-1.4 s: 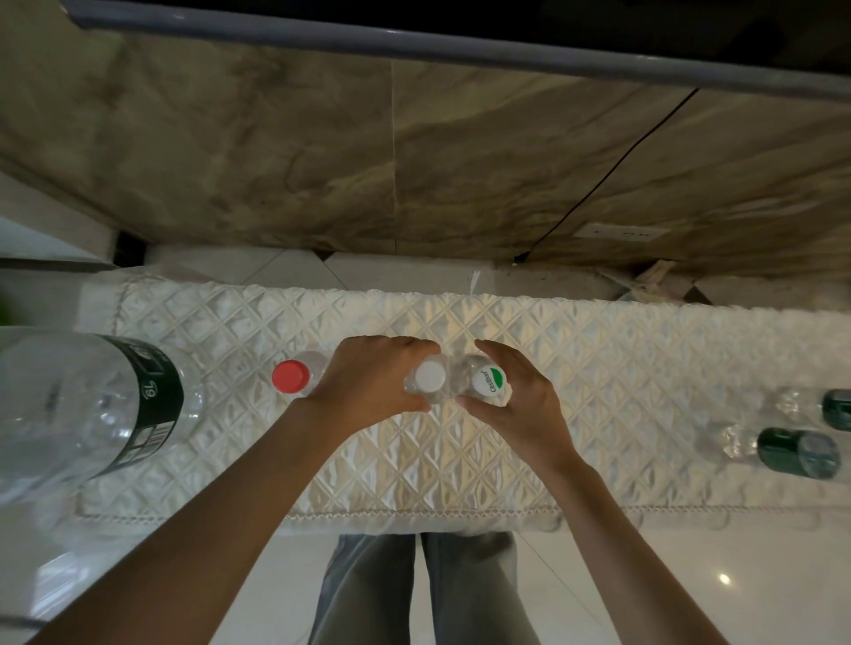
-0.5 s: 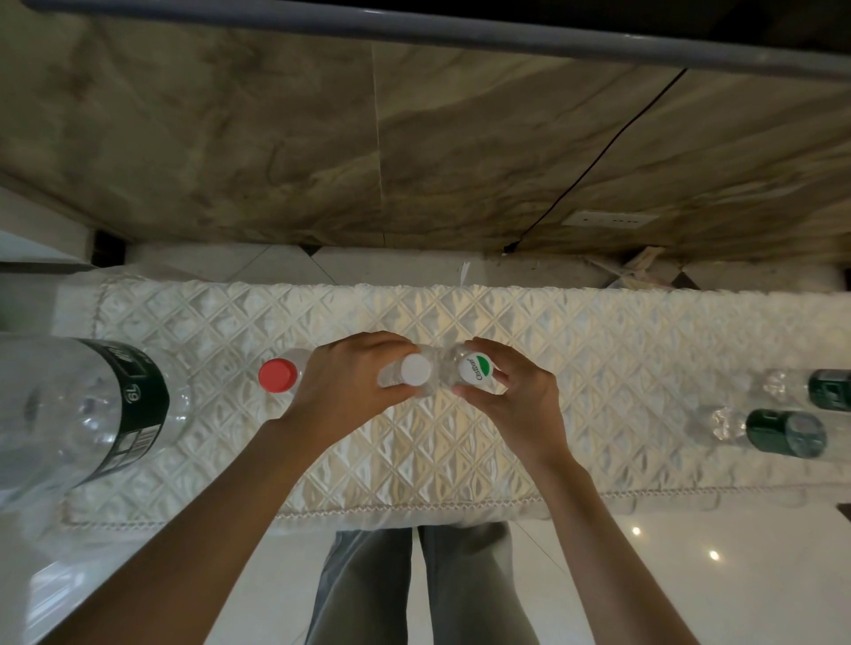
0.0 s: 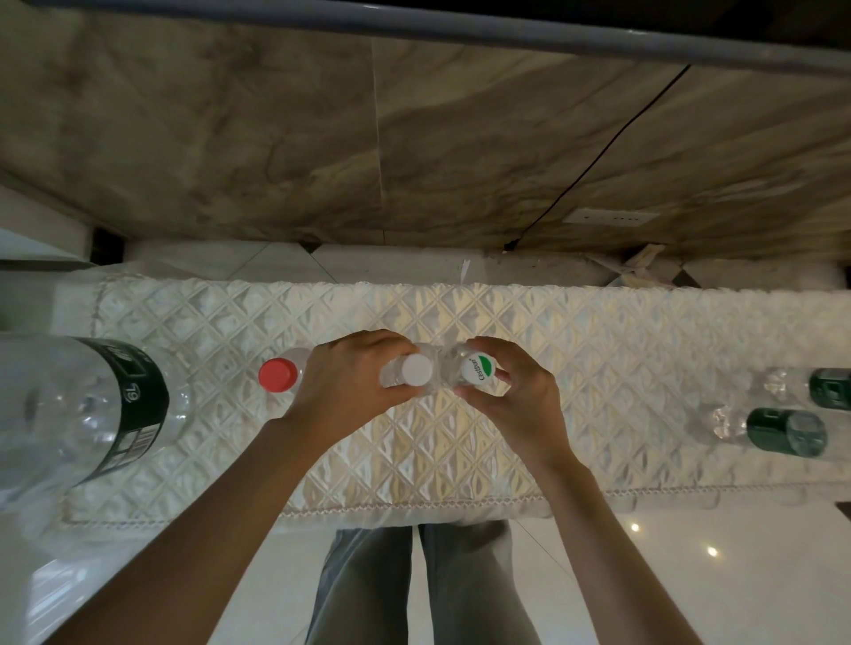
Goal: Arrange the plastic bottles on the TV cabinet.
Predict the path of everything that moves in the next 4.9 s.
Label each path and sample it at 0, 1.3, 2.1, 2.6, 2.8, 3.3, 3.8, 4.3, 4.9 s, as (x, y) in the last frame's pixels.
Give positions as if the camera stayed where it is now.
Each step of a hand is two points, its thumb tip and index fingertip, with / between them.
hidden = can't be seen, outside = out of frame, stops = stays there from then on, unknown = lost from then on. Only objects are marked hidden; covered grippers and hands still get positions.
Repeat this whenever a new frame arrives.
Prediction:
green-label bottle with green and white cap: (779, 430) (779, 430) (779, 430) (779, 430) (779, 430) (779, 430) (779, 430) (791, 434) (839, 621)
green-label bottle with green and white cap: (822, 387) (822, 387) (822, 387) (822, 387) (822, 387) (822, 387) (822, 387) (826, 386) outside
left hand: (427, 385)/(412, 356) (418, 394)/(400, 334) outside outside outside outside outside outside/(843, 416) outside
right hand: (455, 386)/(470, 344) (468, 415)/(503, 348) outside outside outside outside outside outside outside

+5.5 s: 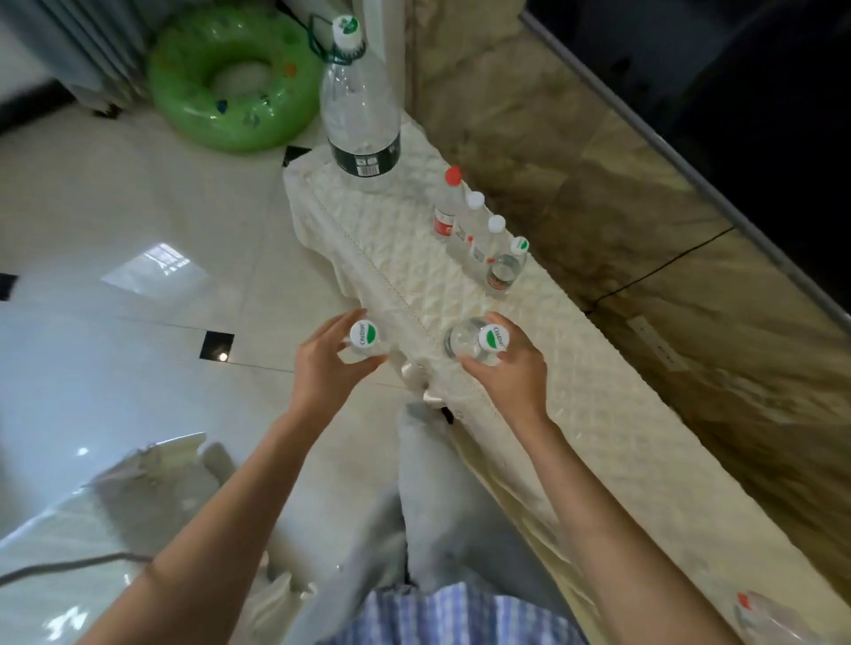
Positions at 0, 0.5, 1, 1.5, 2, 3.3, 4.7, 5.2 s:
green-label bottle with green and white cap: (367, 338) (389, 258) (403, 224) (419, 225) (422, 227) (430, 220) stops
green-label bottle with green and white cap: (476, 339) (465, 271) (440, 249) (441, 249) (442, 250) (450, 242) stops
left hand: (387, 359)/(366, 313) (402, 264)/(393, 225) (400, 225)/(413, 195) (417, 225)/(430, 198) (419, 224)/(429, 201) (427, 217)/(434, 198) (423, 220)/(432, 199) (409, 185)/(416, 172)
right hand: (459, 355)/(486, 317) (444, 272)/(475, 245) (421, 235)/(454, 223) (424, 229)/(456, 229) (426, 228)/(458, 234) (440, 222)/(462, 223) stops

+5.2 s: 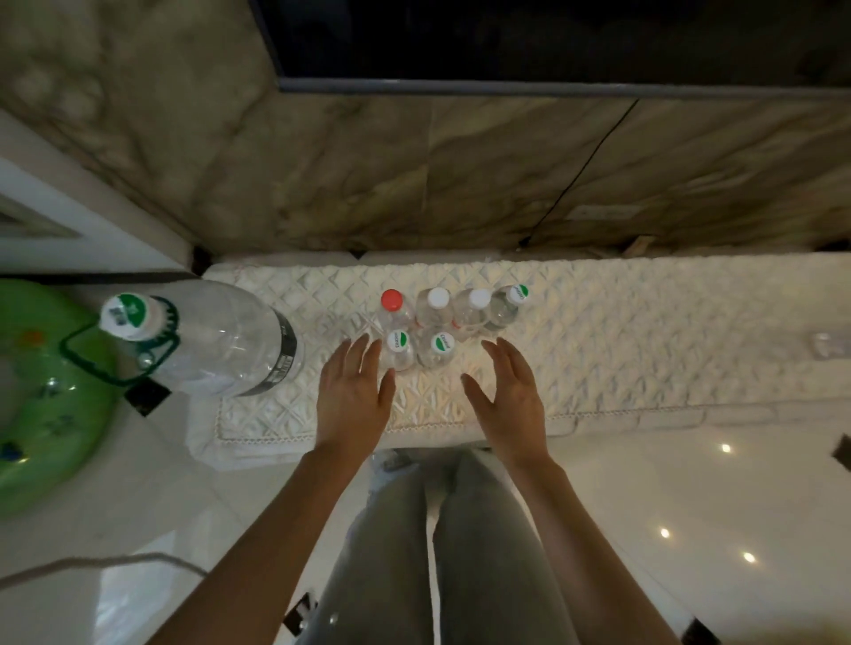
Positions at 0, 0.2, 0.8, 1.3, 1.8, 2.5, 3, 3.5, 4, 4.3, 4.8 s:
small clear bottle with white cap: (832, 346) (832, 346) (832, 346) (832, 346) (832, 346) (832, 346) (832, 346) (847, 338) outside outside outside
left hand: (390, 371)/(373, 347) (421, 409)/(414, 372) outside outside outside outside outside outside outside outside outside
right hand: (465, 375)/(485, 342) (533, 408)/(538, 382) outside outside outside outside outside outside outside outside outside

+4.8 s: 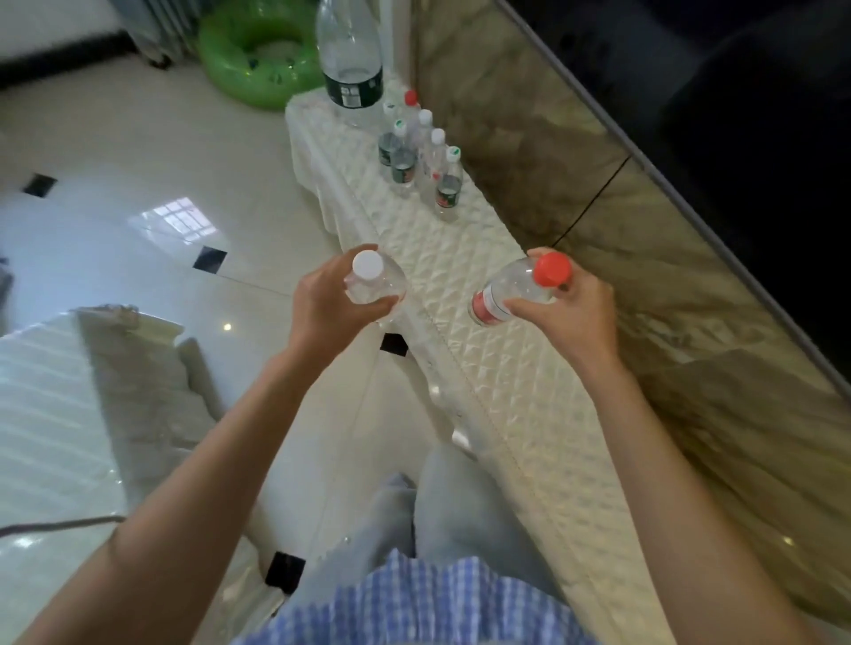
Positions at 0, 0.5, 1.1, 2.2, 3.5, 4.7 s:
small clear bottle with white cap: (376, 279) (345, 171) (380, 113) (396, 155) (410, 163) (417, 153)
red-label bottle with red cap: (516, 289) (455, 171) (465, 145) (418, 199) (422, 194) (431, 183)
left hand: (400, 300)/(377, 252) (364, 178)/(347, 142) (384, 119)/(391, 90) (389, 159)/(410, 143) (403, 163)/(416, 152) (413, 153)/(422, 148)
right hand: (507, 300)/(528, 257) (439, 168)/(458, 138) (446, 130)/(476, 115) (403, 183)/(431, 181) (416, 181)/(431, 180) (423, 169)/(438, 165)

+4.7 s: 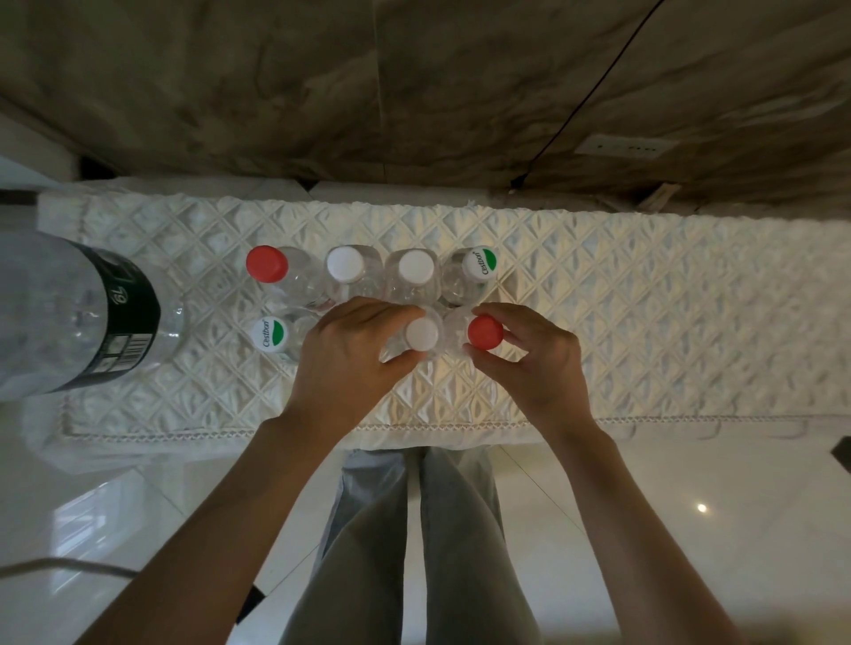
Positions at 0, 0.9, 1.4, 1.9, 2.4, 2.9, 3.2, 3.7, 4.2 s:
left hand: (424, 350)/(414, 317) (423, 355)/(407, 314) (329, 361)/(318, 315) (349, 353)/(342, 316) (352, 348)/(343, 310) (343, 284)/(339, 245) stops
right hand: (466, 346)/(476, 309) (461, 351)/(476, 301) (413, 355)/(421, 311) (414, 345)/(423, 316) (407, 349)/(422, 307) (420, 285)/(429, 247) (412, 290)/(421, 248) stops

